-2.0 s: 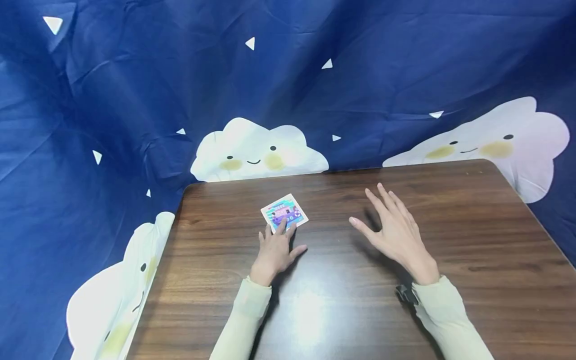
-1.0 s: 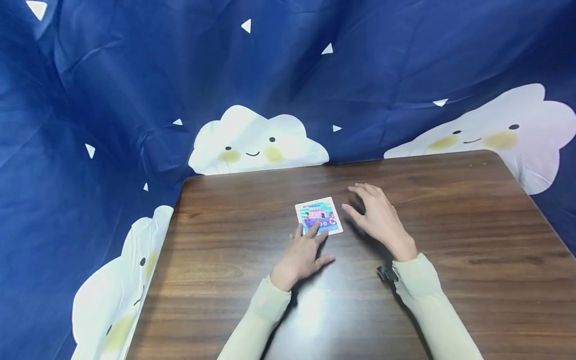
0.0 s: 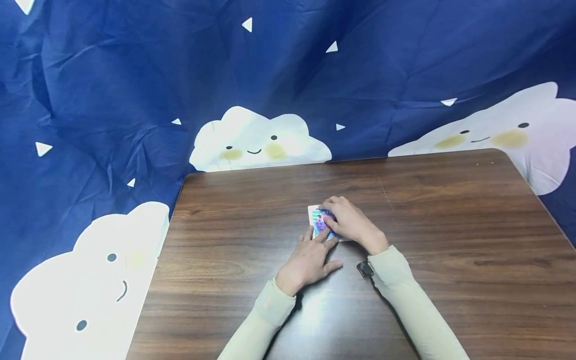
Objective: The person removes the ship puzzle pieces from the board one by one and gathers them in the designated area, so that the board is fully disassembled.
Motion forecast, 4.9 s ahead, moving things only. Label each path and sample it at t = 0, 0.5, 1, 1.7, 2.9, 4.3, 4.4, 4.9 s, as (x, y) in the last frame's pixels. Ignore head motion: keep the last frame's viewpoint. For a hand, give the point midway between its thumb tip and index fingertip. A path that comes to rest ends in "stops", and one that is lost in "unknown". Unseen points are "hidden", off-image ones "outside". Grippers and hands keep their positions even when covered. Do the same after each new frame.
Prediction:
white and teal corner puzzle piece: (316, 213) (316, 213) (317, 212) (318, 213) (320, 213) (346, 195) (349, 192) (358, 193)
right hand: (329, 212) (329, 214) (331, 209) (331, 211) (330, 210) (355, 190) (357, 188) (367, 189)

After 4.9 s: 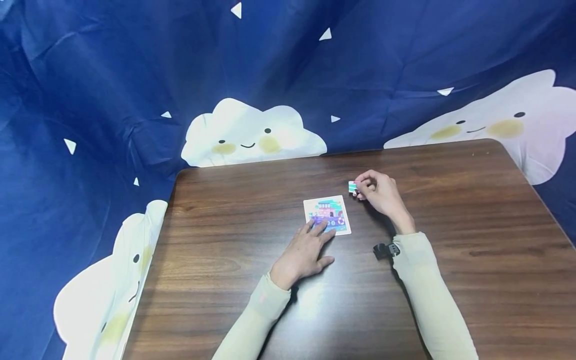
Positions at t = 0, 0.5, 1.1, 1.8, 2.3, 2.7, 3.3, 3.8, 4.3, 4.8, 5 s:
right hand: (363, 183) (363, 190) (363, 190) (347, 190) (334, 200) (331, 204) stops

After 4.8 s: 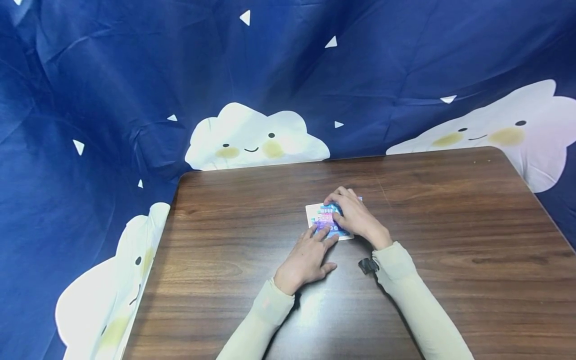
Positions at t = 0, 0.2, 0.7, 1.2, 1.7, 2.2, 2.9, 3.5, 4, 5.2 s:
blue and pink edge puzzle piece: (327, 209) (328, 209) (327, 210) (327, 211) (329, 211) (339, 203) (365, 194) (372, 199) (373, 199) hidden
right hand: (336, 209) (335, 209) (335, 210) (335, 209) (337, 211) (346, 201) (371, 192) (380, 196) (381, 196) (351, 199)

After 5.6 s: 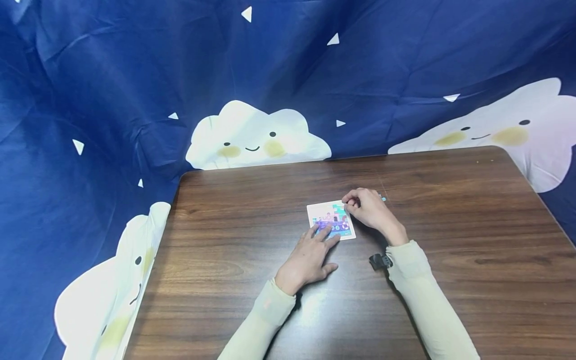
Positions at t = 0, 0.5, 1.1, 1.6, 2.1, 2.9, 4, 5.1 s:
turquoise and blue corner puzzle piece: (339, 209) (339, 208) (339, 208) (339, 207) (340, 207) (341, 203) (383, 188) (393, 196)
right hand: (352, 204) (350, 206) (348, 208) (350, 206) (348, 209) (348, 207) (393, 186) (402, 194)

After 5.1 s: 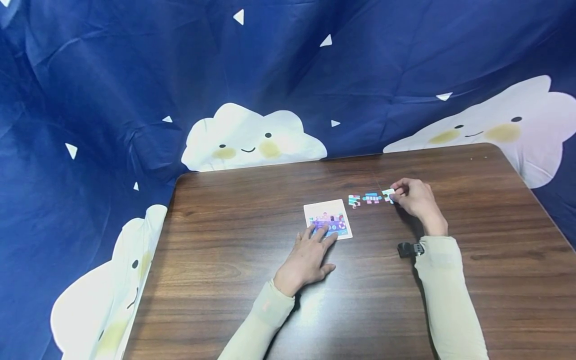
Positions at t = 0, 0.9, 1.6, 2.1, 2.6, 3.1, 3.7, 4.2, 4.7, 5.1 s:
purple edge puzzle piece: (315, 222) (315, 222) (315, 222) (316, 221) (317, 221) (318, 221) (318, 220) (327, 212) (344, 204) (353, 208)
right hand: (398, 193) (347, 196) (333, 210) (331, 213) (332, 213) (329, 214) (332, 216) (340, 207) (355, 199) (363, 202)

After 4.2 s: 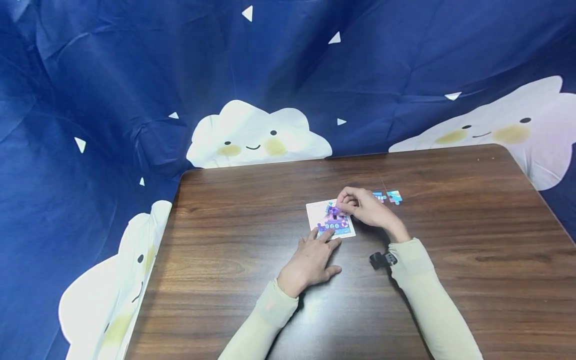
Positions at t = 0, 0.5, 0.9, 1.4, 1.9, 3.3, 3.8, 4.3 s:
purple edge puzzle piece: (332, 211) (349, 203) (357, 207) (361, 213) (360, 215) hidden hidden hidden
left hand: (347, 253) (345, 251) (343, 249) (340, 246) stops
right hand: (345, 206) (360, 199) (368, 202) (373, 209) (370, 213) (338, 210) stops

